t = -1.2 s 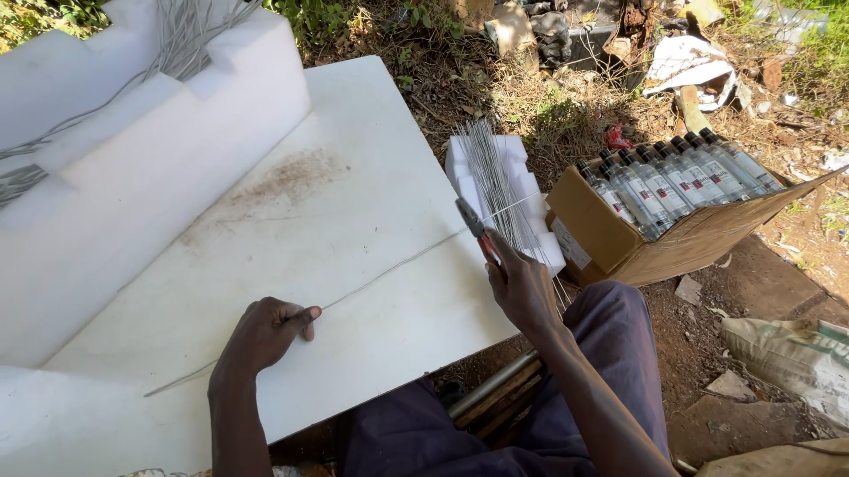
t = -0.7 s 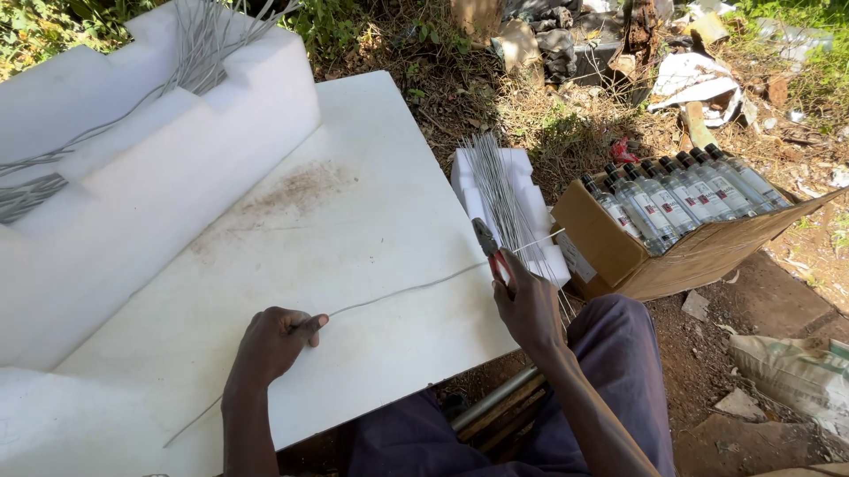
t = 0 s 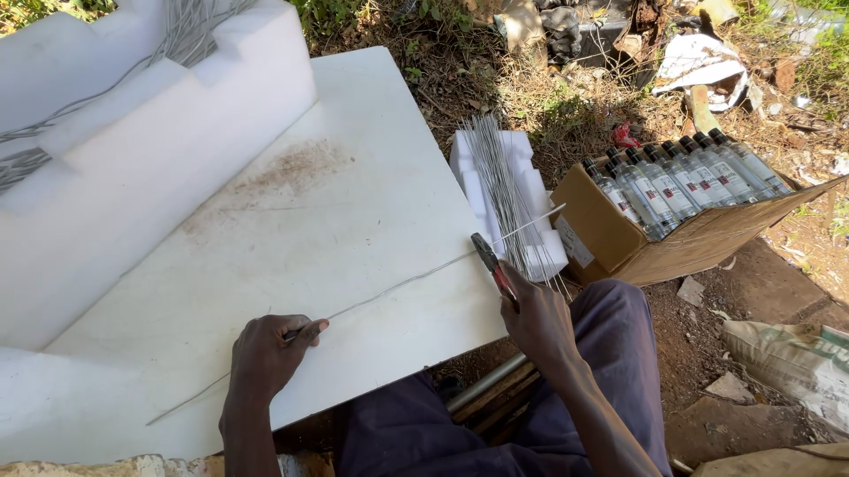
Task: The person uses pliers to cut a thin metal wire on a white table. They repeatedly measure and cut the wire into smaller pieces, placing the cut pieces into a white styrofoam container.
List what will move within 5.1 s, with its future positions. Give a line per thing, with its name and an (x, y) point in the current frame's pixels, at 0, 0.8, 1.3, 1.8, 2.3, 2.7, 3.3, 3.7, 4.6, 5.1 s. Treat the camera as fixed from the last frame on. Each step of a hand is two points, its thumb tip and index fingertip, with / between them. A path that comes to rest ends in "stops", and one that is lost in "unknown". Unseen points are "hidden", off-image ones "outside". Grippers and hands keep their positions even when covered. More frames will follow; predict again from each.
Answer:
long thin metal wire: (356, 306) (355, 308) (353, 300) (351, 302) (351, 297) (355, 283) (368, 293) (370, 311) (367, 308) (355, 316)
red-handled pliers: (494, 268) (494, 271) (482, 275) (477, 257) (477, 269) (480, 252) (473, 264) (472, 252) (470, 240) (467, 256)
left hand: (326, 322)/(312, 353) (324, 320)/(310, 355) (323, 314)/(319, 341) (323, 313)/(323, 334) (320, 314)/(316, 334) (290, 321)/(304, 311) (303, 323)/(308, 322) (320, 338)/(323, 345) (321, 337)/(317, 353) (315, 340)/(284, 358)
right hand: (509, 300)/(506, 258) (493, 303)/(507, 265) (506, 296)/(479, 260) (492, 291)/(475, 241) (490, 297)/(471, 253) (493, 276)/(476, 229) (484, 289)/(469, 245) (483, 279)/(469, 236) (484, 264)/(467, 220) (489, 279)/(471, 234)

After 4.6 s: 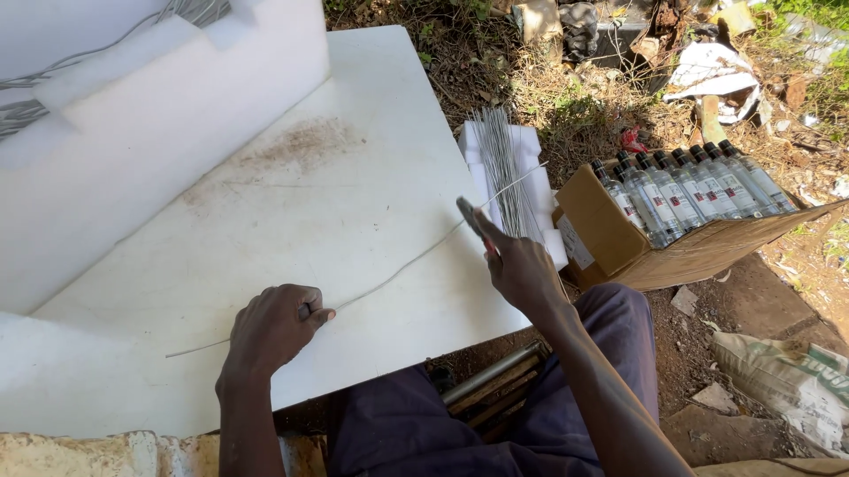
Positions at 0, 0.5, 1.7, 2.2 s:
long thin metal wire: (369, 291) (356, 298) (321, 298) (365, 285)
red-handled pliers: (479, 229) (474, 246) (481, 225) (461, 244)
left hand: (320, 317)/(315, 334) (314, 319)/(281, 336) (281, 322)/(256, 341) (305, 311)/(301, 322)
right hand: (491, 255)/(477, 209) (495, 271)/(480, 223) (496, 251)/(484, 205) (475, 274)/(455, 236)

